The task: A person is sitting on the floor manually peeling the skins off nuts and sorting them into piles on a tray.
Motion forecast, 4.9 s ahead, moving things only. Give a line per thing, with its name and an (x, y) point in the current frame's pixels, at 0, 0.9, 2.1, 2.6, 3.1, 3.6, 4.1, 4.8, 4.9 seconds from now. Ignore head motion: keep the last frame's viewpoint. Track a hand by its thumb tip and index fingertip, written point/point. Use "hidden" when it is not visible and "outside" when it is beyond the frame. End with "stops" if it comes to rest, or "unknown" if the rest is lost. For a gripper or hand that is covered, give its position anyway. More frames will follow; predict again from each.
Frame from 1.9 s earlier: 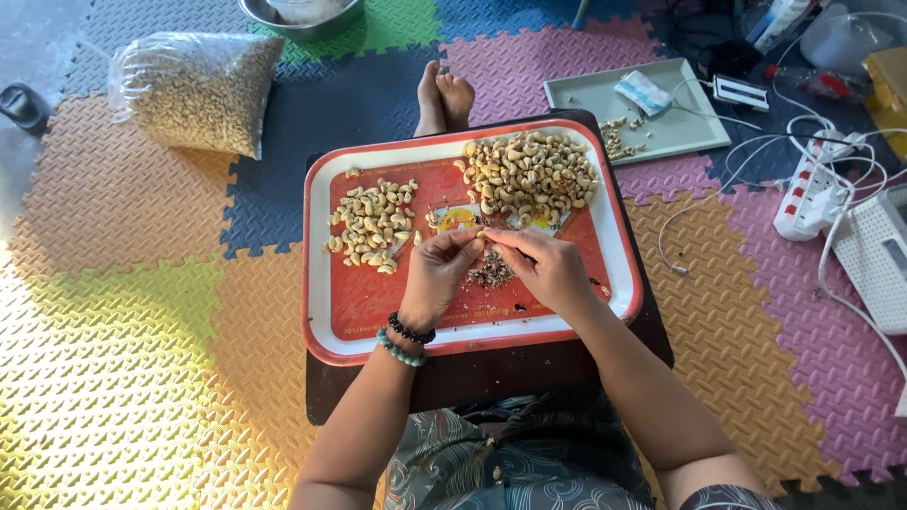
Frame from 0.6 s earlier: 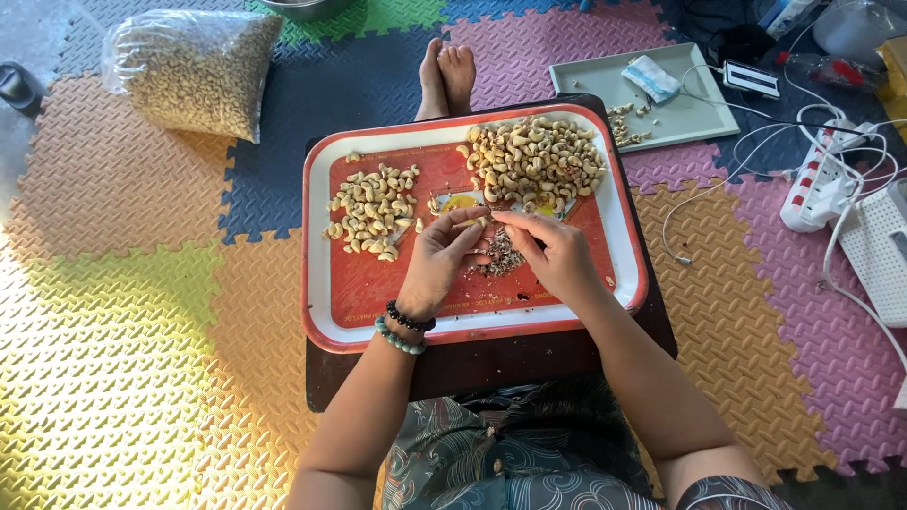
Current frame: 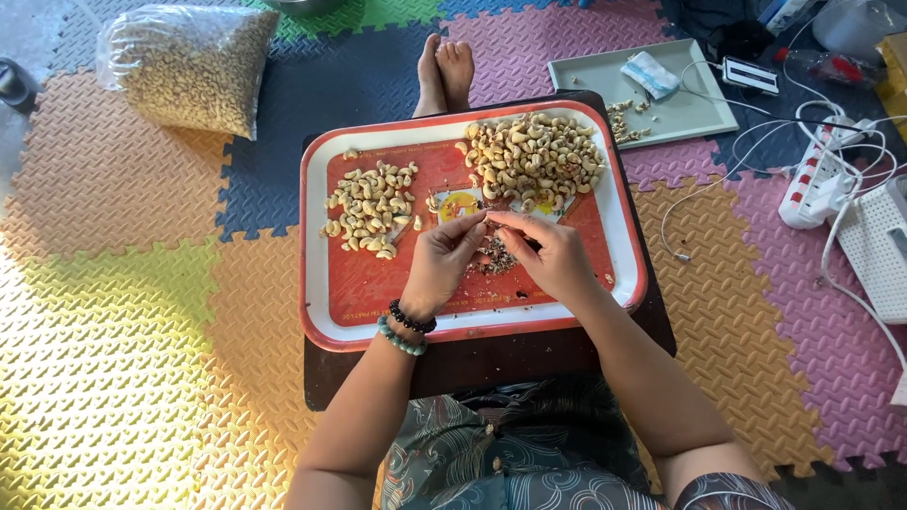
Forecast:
left hand: (482, 228)/(485, 211) (485, 231)/(486, 215) (481, 229)/(479, 210) (486, 231)/(482, 215) (487, 231)/(481, 218) (487, 230)/(483, 215) (488, 232)/(477, 209) (481, 233)/(463, 188) (483, 234)/(461, 186)

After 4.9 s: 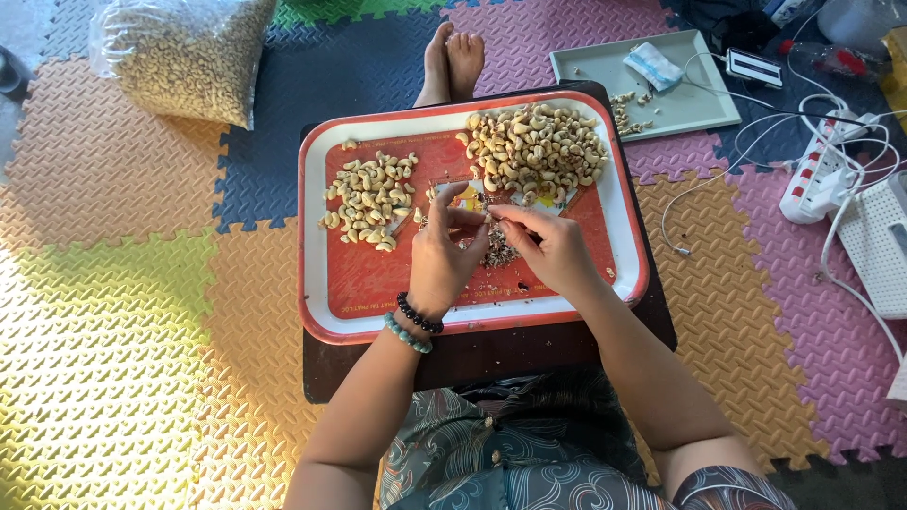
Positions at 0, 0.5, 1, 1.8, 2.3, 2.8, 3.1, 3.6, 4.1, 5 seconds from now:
small peeling knife: (502, 222) (525, 216) (546, 210) (516, 222) (512, 224) (507, 226) (508, 227) (539, 233) (510, 223) (510, 226)
cashew nut: hidden hidden (520, 207) (474, 210) (478, 210) (476, 215) (478, 217) (480, 216) (484, 219) (485, 222)
left hand: (483, 229)/(462, 179) (414, 199)/(425, 182) (486, 229)/(493, 210) (478, 222)/(473, 198) (478, 219)/(478, 198) (481, 225)/(480, 201) (481, 226)/(481, 204) (477, 222)/(482, 210) (491, 226)/(491, 207) (491, 232)/(485, 212)
right hand: (503, 219)/(492, 205) (575, 176)/(580, 139) (516, 218)/(520, 170) (498, 222)/(495, 200) (495, 221)/(484, 196) (493, 222)/(481, 198) (495, 224)/(482, 203) stops

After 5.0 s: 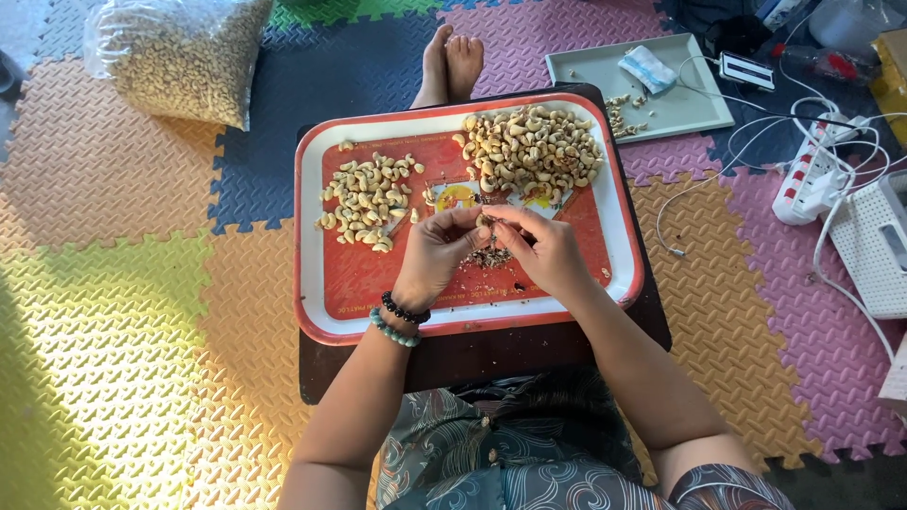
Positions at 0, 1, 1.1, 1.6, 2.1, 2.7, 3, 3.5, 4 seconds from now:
small peeling knife: (507, 225) (533, 237) (505, 223) stops
left hand: (488, 232)/(482, 212) (488, 228)/(484, 211) (489, 229)/(482, 209) (484, 224)/(483, 204) (478, 219)/(480, 200) (476, 217)/(483, 205) stops

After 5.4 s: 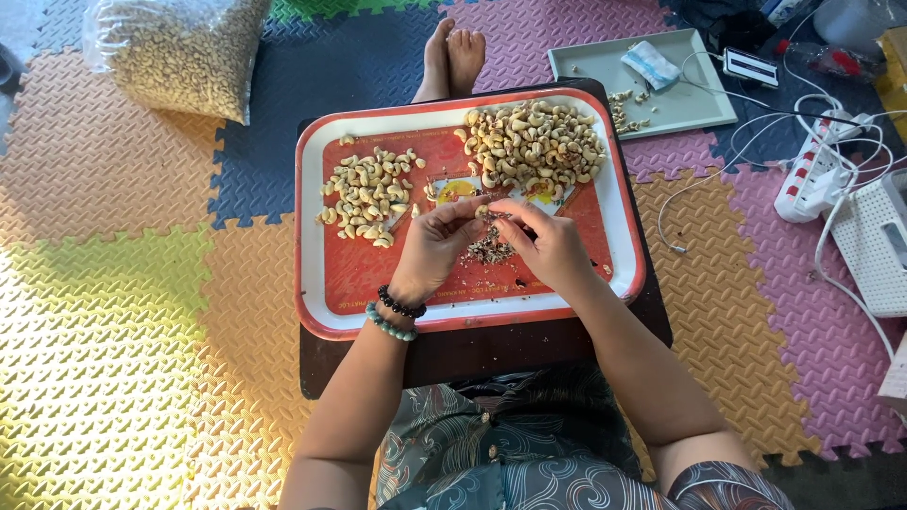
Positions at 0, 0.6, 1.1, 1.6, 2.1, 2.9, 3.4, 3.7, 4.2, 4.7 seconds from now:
small peeling knife: (510, 220) (510, 221) (535, 231) (508, 213) (530, 209) (511, 231) (560, 193) (567, 194) (559, 204) (560, 188)
left hand: (481, 223)/(481, 198) (482, 225)/(482, 201) (485, 221)/(489, 205) (482, 221)/(475, 201) (488, 225)/(476, 206) (490, 233)/(481, 216) (434, 205)/(428, 185) (448, 205)/(451, 185) (463, 218)/(460, 193) (475, 224)/(463, 183)
right hand: (497, 219)/(490, 200) (494, 225)/(485, 199) (499, 219)/(482, 202) (507, 216)/(494, 199) (520, 209)/(508, 184) (495, 226)/(483, 215) (546, 185)/(547, 159) (557, 202)/(563, 152) (549, 213)/(548, 165) (534, 185)/(549, 142)

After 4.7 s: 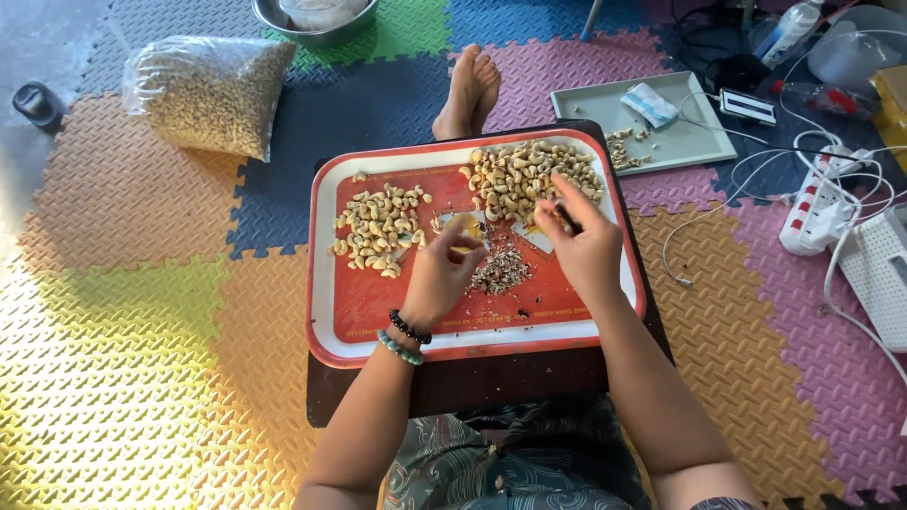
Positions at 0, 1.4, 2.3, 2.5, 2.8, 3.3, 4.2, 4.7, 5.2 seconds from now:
small peeling knife: (564, 217) (530, 245) (515, 261) (536, 250) (535, 255) (533, 247) (525, 260) (535, 253) (534, 254)
cashew nut: (543, 207) (497, 247) (494, 246) (494, 246) (495, 247) (492, 246) (492, 245) (495, 243) (500, 249)
left hand: (483, 250)/(471, 211) (492, 254)/(491, 243) (488, 250)/(493, 252) (486, 248)/(493, 243) (489, 248)/(489, 237) (493, 251)/(491, 235) (491, 249)/(492, 238) (488, 252)/(491, 238) (496, 259)/(497, 244)
right hand: (539, 214)/(554, 174) (501, 249)/(507, 214) (503, 255)/(493, 230) (505, 247)/(524, 197) (505, 246)/(525, 200) (500, 253)/(511, 219) (502, 252)/(503, 251) (507, 243)/(507, 233) (506, 245)/(510, 239)

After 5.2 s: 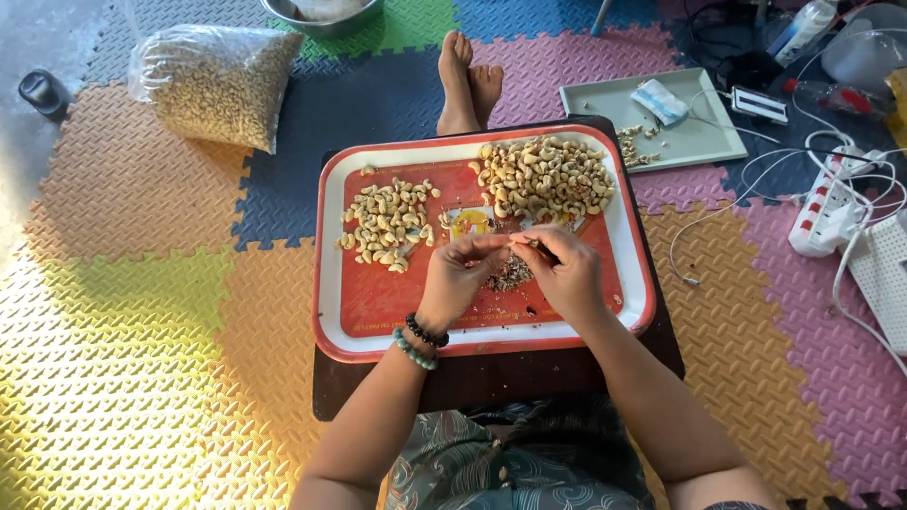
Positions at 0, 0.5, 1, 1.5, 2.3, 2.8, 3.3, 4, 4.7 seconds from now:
small peeling knife: (544, 251) (548, 248) (523, 245) (508, 228) (512, 244) (515, 245) (544, 262) (513, 237) (552, 253)
cashew nut: (509, 245) (509, 242) (500, 239) (486, 228) (490, 232) (492, 236) (491, 237) (497, 227) (499, 235)
left hand: (505, 256)/(505, 240) (504, 251)/(503, 240) (496, 242)/(496, 232) (488, 236)/(483, 223) (492, 246)/(489, 221) (495, 248)/(492, 219) (494, 249)/(491, 225) stops
right hand: (516, 241)/(519, 235) (519, 239)/(518, 232) (505, 249)/(504, 226) (517, 239)/(506, 222) (510, 242)/(495, 224) (507, 248)/(496, 225) (507, 249)/(494, 235) (516, 239)/(502, 221) (509, 245)/(497, 228)

